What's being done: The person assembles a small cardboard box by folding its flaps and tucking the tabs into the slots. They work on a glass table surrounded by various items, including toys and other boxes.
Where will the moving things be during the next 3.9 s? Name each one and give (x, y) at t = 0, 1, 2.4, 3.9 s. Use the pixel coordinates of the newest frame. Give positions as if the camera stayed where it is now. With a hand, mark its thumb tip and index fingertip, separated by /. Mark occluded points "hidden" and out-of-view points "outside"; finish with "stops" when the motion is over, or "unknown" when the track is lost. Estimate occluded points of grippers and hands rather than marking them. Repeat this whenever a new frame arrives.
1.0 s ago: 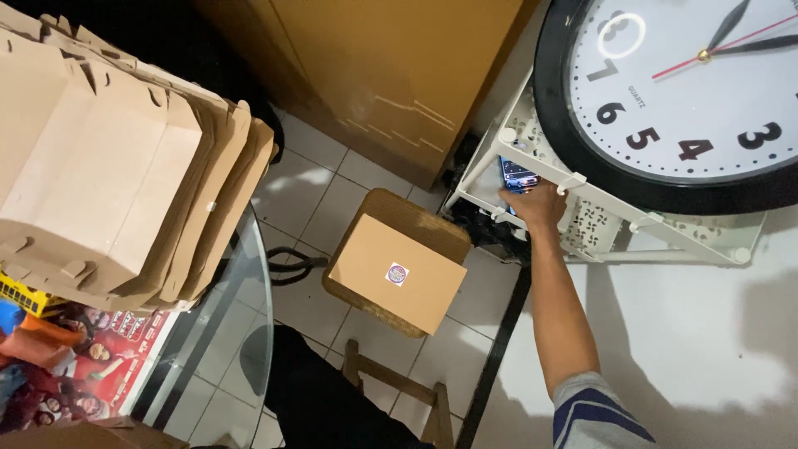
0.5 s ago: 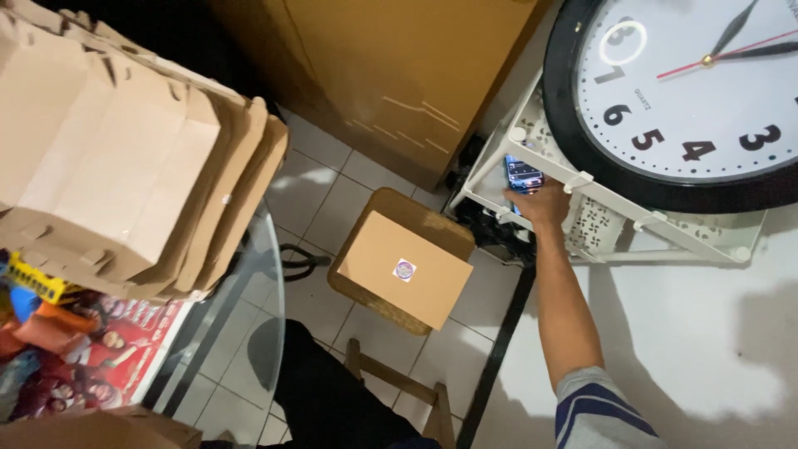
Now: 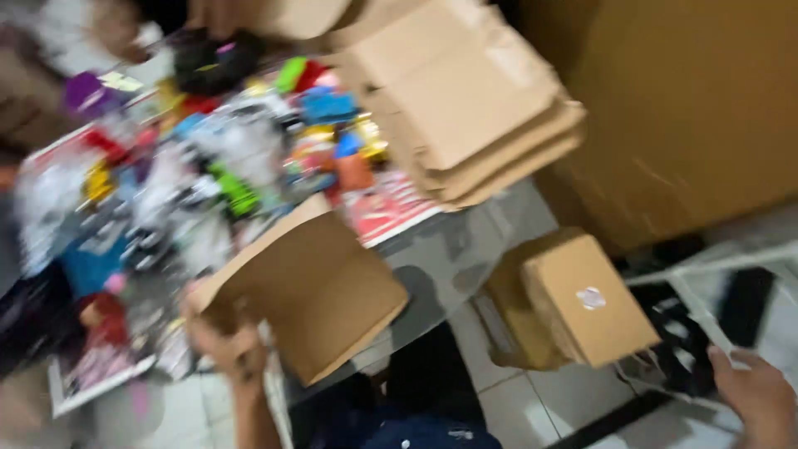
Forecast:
small open brown cardboard box: (303, 293) (297, 319) (61, 410) (250, 311)
left hand: (236, 301)/(200, 286) (199, 332)/(183, 306) outside/(111, 423) (211, 376)/(176, 360)
right hand: (703, 343)/(726, 349) (328, 234)/(324, 225) outside/(142, 369) (304, 290)/(297, 259)

